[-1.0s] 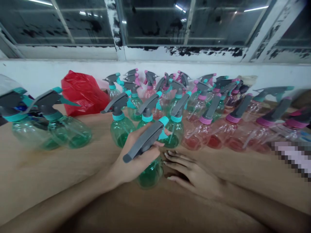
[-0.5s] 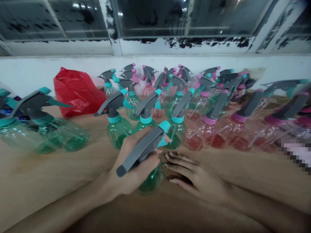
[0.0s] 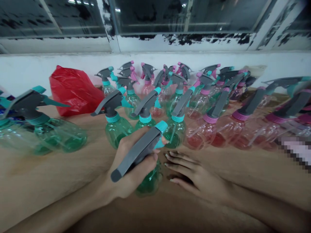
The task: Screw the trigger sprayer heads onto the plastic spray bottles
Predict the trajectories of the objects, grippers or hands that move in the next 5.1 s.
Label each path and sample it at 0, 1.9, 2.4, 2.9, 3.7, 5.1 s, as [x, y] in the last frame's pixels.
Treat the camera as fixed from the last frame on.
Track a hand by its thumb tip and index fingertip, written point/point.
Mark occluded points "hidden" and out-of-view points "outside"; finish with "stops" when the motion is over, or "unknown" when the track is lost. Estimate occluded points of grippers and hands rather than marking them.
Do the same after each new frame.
left hand: [155, 154]/[162, 146] [152, 154]/[171, 140] [151, 153]/[166, 147] [152, 150]/[156, 149] [154, 150]/[161, 147] [152, 152]/[161, 150]

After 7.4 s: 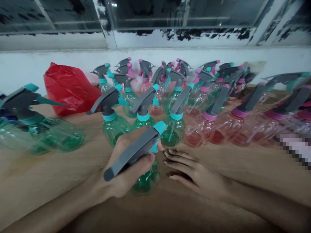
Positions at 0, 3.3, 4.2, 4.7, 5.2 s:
green spray bottle with grey and teal trigger: [141, 162] hidden [94, 129] [81, 132] [82, 125]
green spray bottle with grey and teal trigger: [113, 123] [113, 123] [107, 132] [100, 141] [87, 162]
right hand: [174, 179]/[165, 165] [131, 152]/[127, 141] [92, 134]/[100, 126] [81, 147]/[92, 136] [17, 210]/[22, 145]

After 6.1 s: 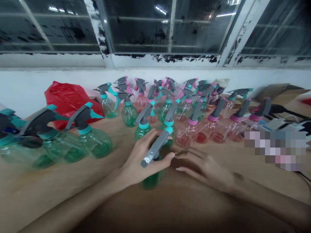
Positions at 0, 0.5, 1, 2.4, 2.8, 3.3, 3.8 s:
green spray bottle with grey and teal trigger: [153, 164] [155, 157] stops
left hand: [170, 154]/[169, 138] [161, 147]/[172, 140] [159, 149]/[168, 144] [161, 148]/[169, 141] [160, 149]/[168, 143] [161, 149]/[165, 148] [160, 151]/[166, 145]
right hand: [181, 170]/[175, 160] [175, 174]/[170, 163] [179, 170]/[173, 169] [175, 168]/[166, 163] stops

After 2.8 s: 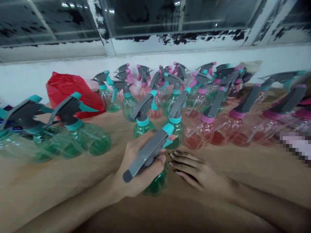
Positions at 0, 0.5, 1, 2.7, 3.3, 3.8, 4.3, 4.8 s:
left hand: [160, 155]/[171, 148] [161, 155]/[167, 155] [161, 157]/[169, 151] unknown

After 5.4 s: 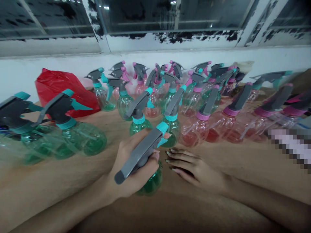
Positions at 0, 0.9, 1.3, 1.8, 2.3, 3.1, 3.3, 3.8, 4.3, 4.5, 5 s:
green spray bottle with grey and teal trigger: [146, 163] [146, 163] [146, 163] [145, 163] [146, 163] [139, 171] [122, 176] [97, 162] [102, 143] [106, 139] [111, 130]
green spray bottle with grey and teal trigger: [139, 123] [139, 123] [139, 123] [139, 123] [139, 123] [139, 123] [139, 123] [139, 123] [139, 123] [139, 123] [136, 130]
left hand: [155, 152]/[167, 142] [155, 151]/[165, 147] [156, 152]/[168, 144] [155, 151]/[163, 150] [156, 151]/[167, 141] [151, 150]/[155, 144] [132, 157]/[134, 144] [99, 167]/[94, 154] [104, 144]/[101, 130] [107, 139]/[104, 127] [113, 130]/[109, 121]
right hand: [177, 172]/[166, 165] [177, 171]/[167, 165] [177, 172]/[167, 165] [177, 171]/[167, 165] [177, 172]/[167, 165] [149, 202]/[152, 158] [121, 209]/[132, 158] [93, 188]/[107, 155] [138, 144]/[149, 134] [140, 140]/[151, 124] [134, 139]/[151, 116]

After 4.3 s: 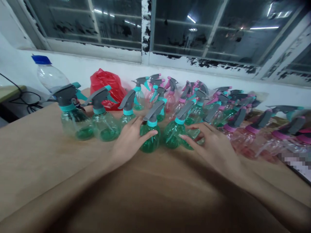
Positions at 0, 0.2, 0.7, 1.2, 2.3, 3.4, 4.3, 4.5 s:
green spray bottle with grey and teal trigger: [151, 131] [152, 128] [154, 123] stops
green spray bottle with grey and teal trigger: [176, 127] [176, 127] [178, 126] [178, 127] [194, 161] [201, 158] [193, 150] [193, 150]
left hand: [157, 130]/[151, 120] [158, 127]/[152, 119] [159, 123]/[153, 116] [157, 122]/[152, 119] [189, 178]/[185, 151] [213, 144]/[217, 134] [206, 139]/[205, 130] [206, 139]/[205, 130]
right hand: [183, 136]/[188, 131] [183, 134]/[188, 124] [171, 133]/[184, 118] [171, 133]/[182, 122] [193, 176]/[195, 153] [201, 190]/[197, 153] [202, 171]/[194, 160] [202, 171]/[193, 161]

